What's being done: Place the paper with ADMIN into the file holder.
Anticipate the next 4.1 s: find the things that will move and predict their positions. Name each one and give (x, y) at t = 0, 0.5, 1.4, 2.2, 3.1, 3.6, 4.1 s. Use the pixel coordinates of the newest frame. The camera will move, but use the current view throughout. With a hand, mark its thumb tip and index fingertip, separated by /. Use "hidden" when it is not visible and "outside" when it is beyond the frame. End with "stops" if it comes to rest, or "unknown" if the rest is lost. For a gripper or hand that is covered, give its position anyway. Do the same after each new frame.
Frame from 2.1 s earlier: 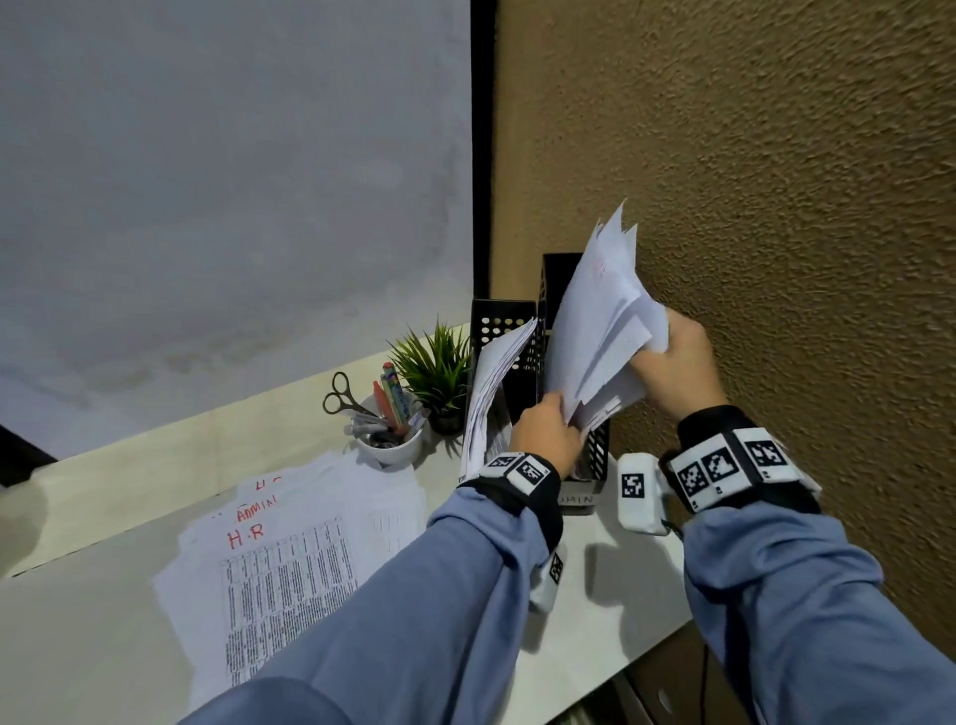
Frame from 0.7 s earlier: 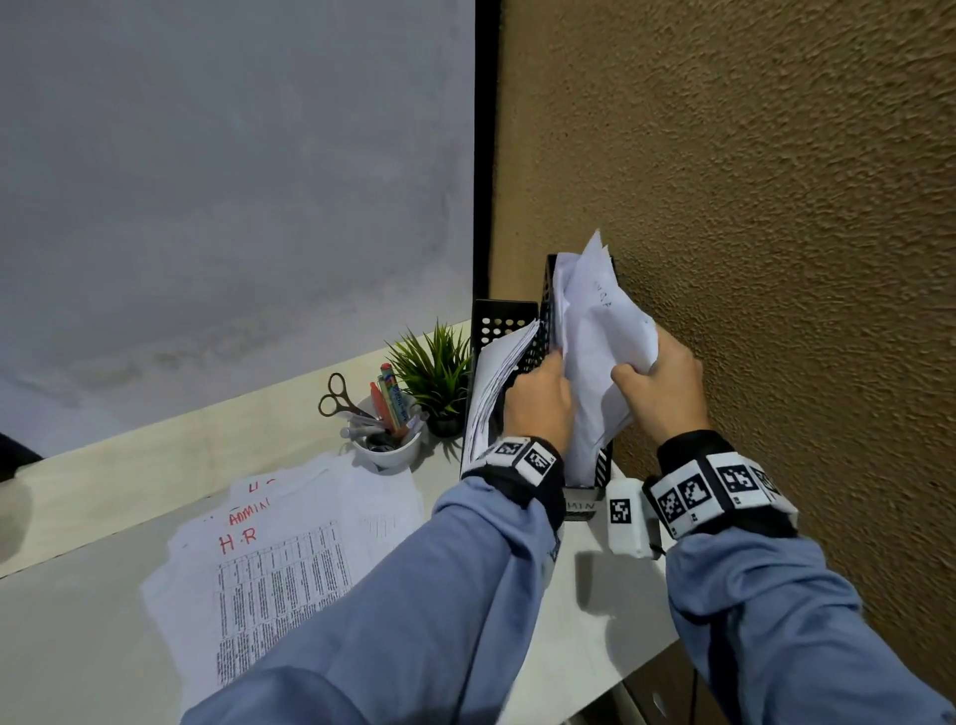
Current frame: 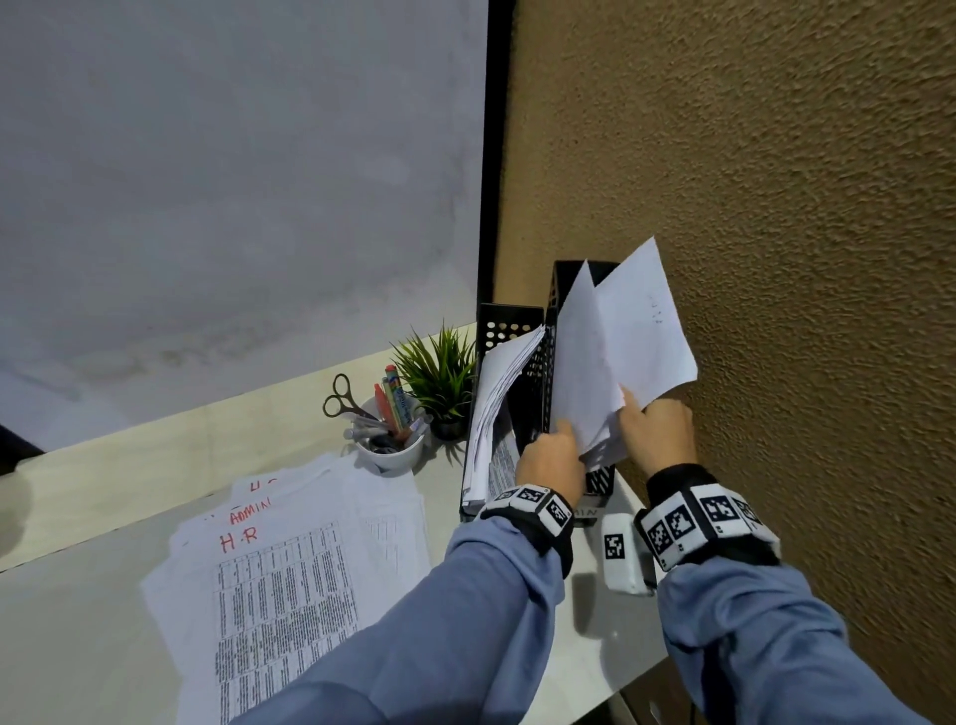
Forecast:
stack of white ADMIN papers: (589, 366) (583, 357) (613, 398) (630, 442) (579, 360) (627, 444) (628, 408)
creased white sheet of paper: (642, 326) (623, 330) (765, 175) (695, 305) (721, 310) (634, 338) (626, 349)
left hand: (571, 456)/(563, 427) (580, 444)/(565, 372) (591, 493)/(598, 426) (623, 449)/(588, 361) (610, 419)/(618, 333) (577, 435)/(565, 362) (575, 442)/(553, 387)
right hand: (625, 386)/(627, 407) (624, 386)/(654, 362) (854, 143)/(826, 211) (766, 296)/(761, 315) (739, 330)/(744, 329) (733, 335)/(685, 350) (666, 386)/(645, 382)

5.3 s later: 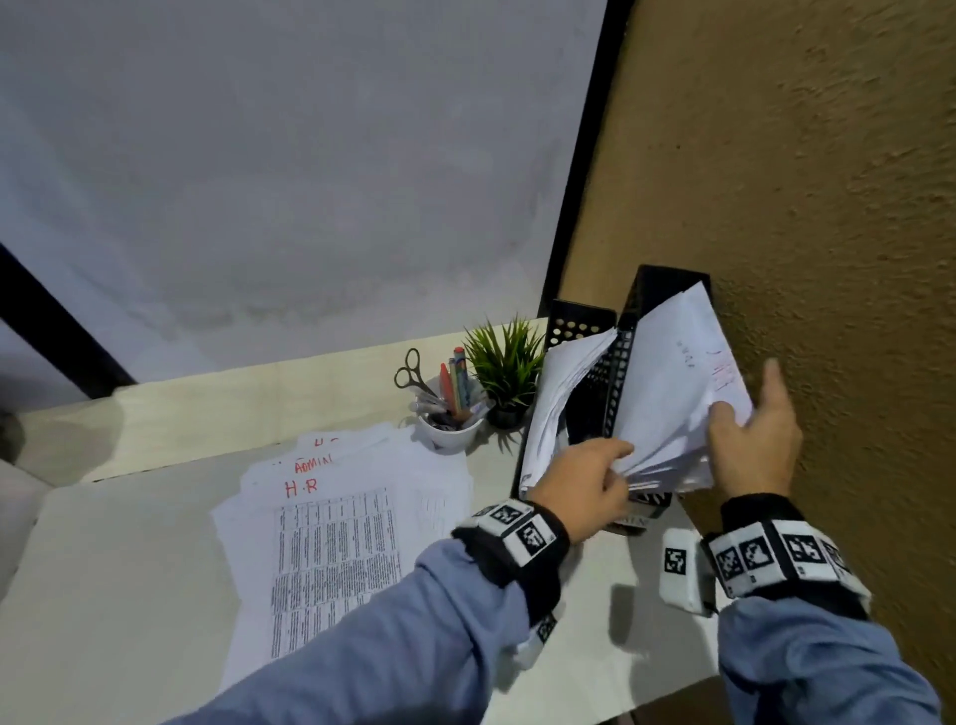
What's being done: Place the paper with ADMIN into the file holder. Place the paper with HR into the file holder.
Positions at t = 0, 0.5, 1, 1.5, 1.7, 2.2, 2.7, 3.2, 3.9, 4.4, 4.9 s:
bunch of printed HR papers: (335, 556) (335, 556) (333, 586) (357, 606) (363, 620) (363, 616) (367, 596) (379, 613) (368, 588) (364, 558) (362, 498)
left hand: (618, 472)/(629, 443) (307, 572)/(258, 568) (260, 585)/(260, 555) (240, 569)/(265, 588) (275, 563)/(259, 582) (248, 569)/(246, 545) (290, 578)/(288, 560) (296, 554)/(266, 564) (253, 587)/(278, 578) (300, 520)/(301, 509) (313, 557)/(314, 554)
right hand: (723, 403)/(771, 357) (446, 503)/(433, 485) (429, 580)/(430, 560) (431, 562)/(428, 545) (440, 575)/(434, 552) (441, 574)/(430, 556) (445, 539)/(445, 524) (455, 576)/(438, 564) (451, 565)/(434, 554) (420, 509)/(413, 493) (410, 535)/(400, 530)

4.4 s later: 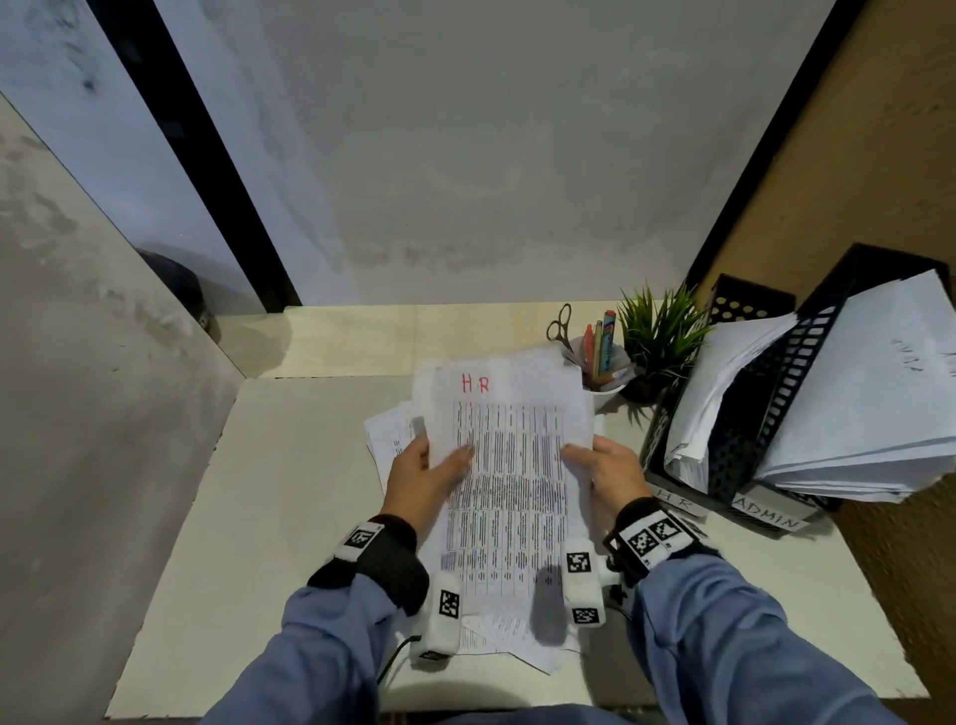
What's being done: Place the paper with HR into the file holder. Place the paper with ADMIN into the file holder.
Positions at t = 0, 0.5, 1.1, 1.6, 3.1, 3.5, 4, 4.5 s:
bunch of printed HR papers: (508, 486) (512, 432) (638, 314) (754, 338) (712, 375) stops
bunch of printed ADMIN papers: (536, 556) (536, 556) (536, 556) (536, 556) (536, 556) (522, 521) (534, 535) (515, 543)
left hand: (463, 438)/(460, 430) (468, 473)/(467, 472) (595, 318)/(581, 309) (718, 326)/(719, 312) (451, 513)/(432, 496) (462, 500)/(452, 496) (425, 508)/(443, 488) (412, 489)/(416, 480)
right hand: (565, 454)/(559, 438) (555, 475)/(548, 469) (699, 408)/(714, 426) (791, 382)/(784, 383) (577, 512)/(588, 504) (581, 504)/(582, 501) (608, 511)/(613, 499) (574, 504)/(576, 490)

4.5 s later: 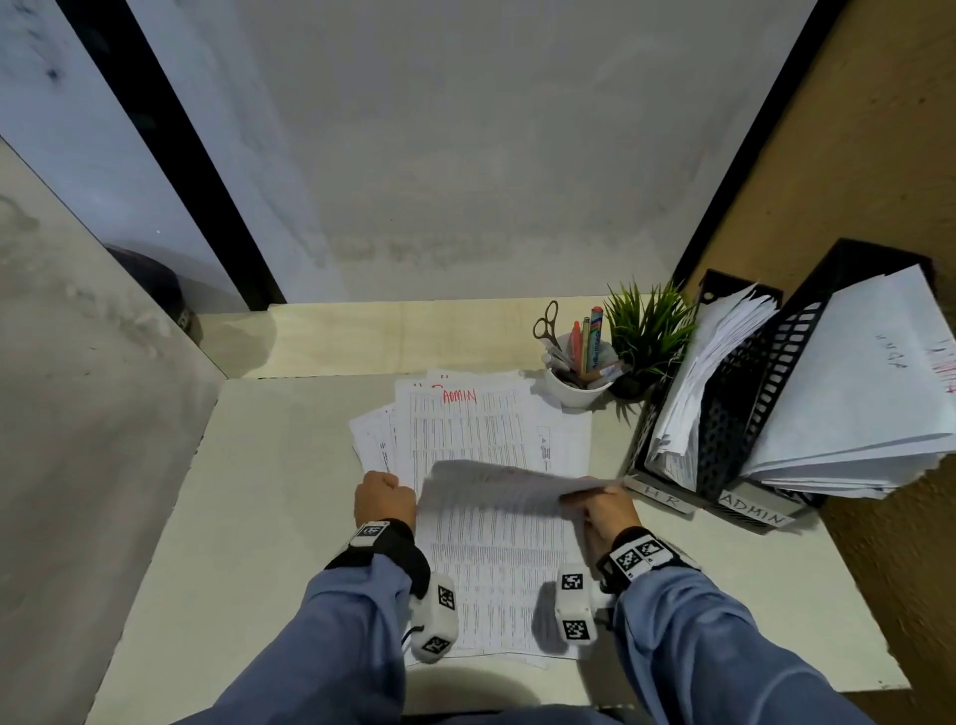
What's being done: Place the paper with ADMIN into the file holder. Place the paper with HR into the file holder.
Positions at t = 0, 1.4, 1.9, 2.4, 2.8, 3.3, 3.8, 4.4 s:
bunch of printed ADMIN papers: (500, 546) (499, 490) (497, 427) (653, 297) outside outside (873, 349) (862, 378)
left hand: (398, 491)/(402, 482) (452, 455)/(452, 447) (447, 452)/(448, 449) (576, 351)/(552, 386) (817, 325)/(864, 283) (855, 412)/(883, 334) (839, 441)/(817, 391) (658, 423)/(675, 425)
right hand: (561, 503)/(564, 490) (547, 474)/(551, 447) (552, 450)/(549, 440) (749, 351)/(776, 320) (879, 404)/(942, 413) (901, 366)/(909, 367) (898, 408)/(930, 368) (923, 370)/(941, 324)

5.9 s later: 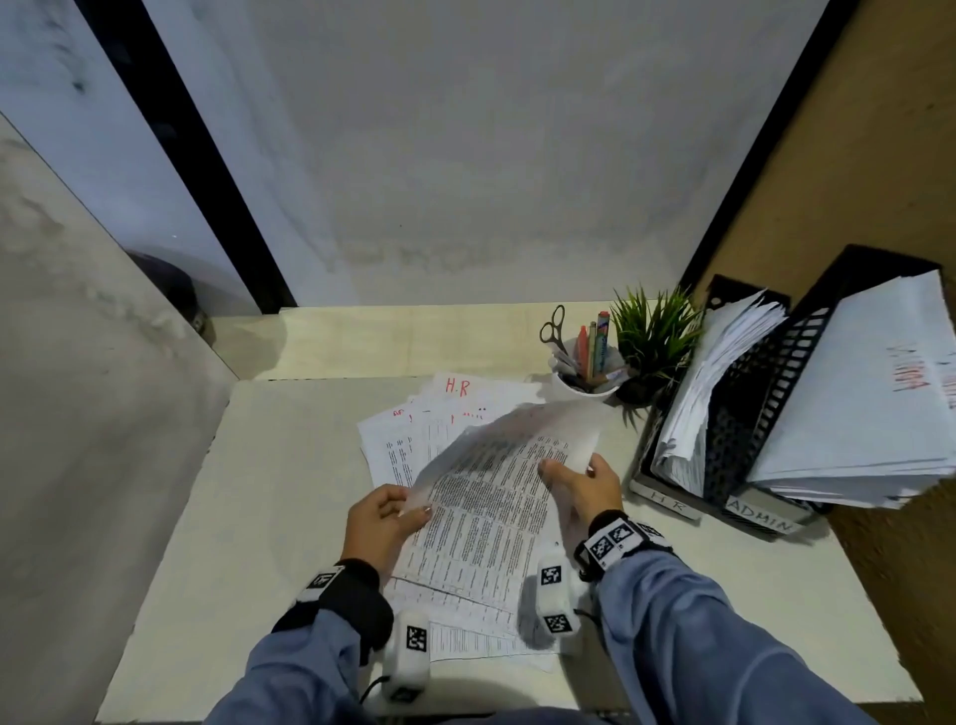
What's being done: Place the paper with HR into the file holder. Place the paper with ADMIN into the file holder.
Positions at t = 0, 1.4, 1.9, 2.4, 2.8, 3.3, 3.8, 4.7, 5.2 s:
bunch of printed HR papers: (490, 508) (503, 510) (512, 534) (504, 529) (500, 396) (518, 395) (651, 337) (737, 363) (710, 375)
left hand: (431, 516)/(420, 506) (426, 513)/(417, 492) (395, 519)/(410, 494) (427, 472)/(444, 485) (434, 399)/(429, 391) (446, 431)/(444, 427) (585, 295)/(596, 312) (704, 375)/(701, 371) (598, 387)/(594, 388)
right hand: (538, 465)/(563, 465) (581, 500)/(586, 479) (586, 490)/(579, 487) (567, 493)/(573, 466) (574, 380)/(577, 377) (574, 425)/(568, 413) (709, 407)/(712, 413) (739, 388)/(758, 342) (649, 402)/(654, 376)

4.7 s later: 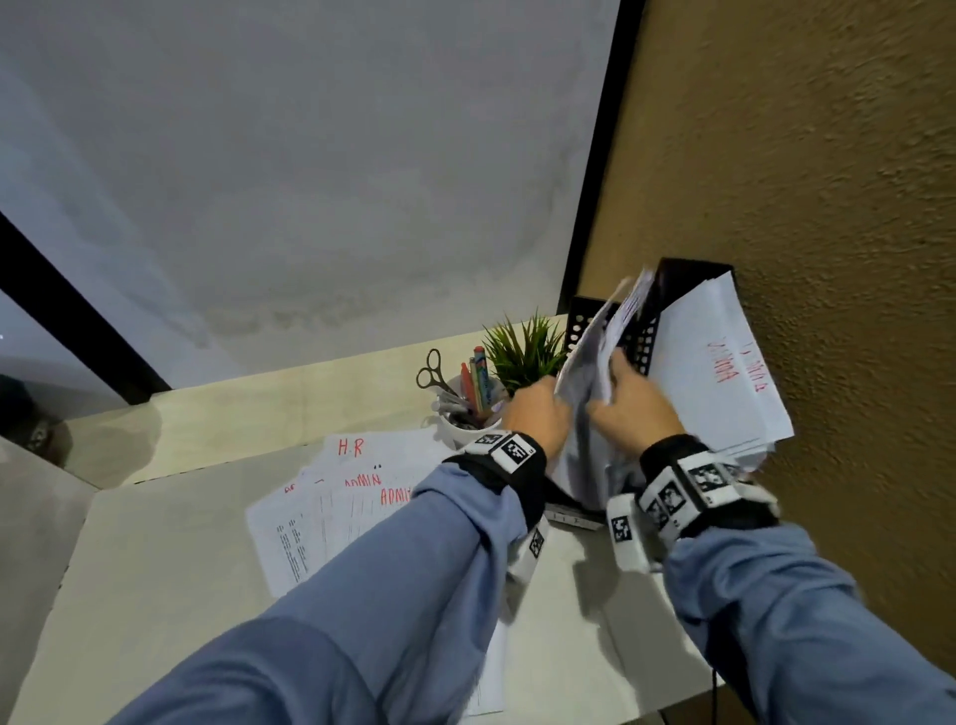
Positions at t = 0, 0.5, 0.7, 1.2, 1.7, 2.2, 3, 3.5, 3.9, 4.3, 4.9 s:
bunch of printed HR papers: (590, 381) (574, 394) stops
bunch of printed ADMIN papers: (400, 505) (400, 505) (400, 505) (403, 594) (405, 567) (395, 605) (353, 478) (455, 406) (668, 331) (794, 314) (725, 358)
left hand: (563, 398)/(563, 393) (470, 429)/(469, 429) (359, 537)/(337, 526) (338, 588)/(335, 585) (296, 576)/(297, 563) (327, 608)/(334, 587) (318, 495)/(311, 485) (412, 455)/(400, 476) (593, 368)/(625, 384) (671, 405)/(686, 332) (681, 430)/(681, 397)
right hand: (591, 406)/(602, 359) (507, 440)/(512, 411) (464, 533)/(467, 523) (461, 566)/(470, 545) (490, 559)/(488, 543) (471, 542)/(463, 530) (420, 469)/(414, 463) (528, 433)/(517, 407) (725, 394)/(793, 374) (741, 400)/(720, 416) (731, 389)/(730, 366)

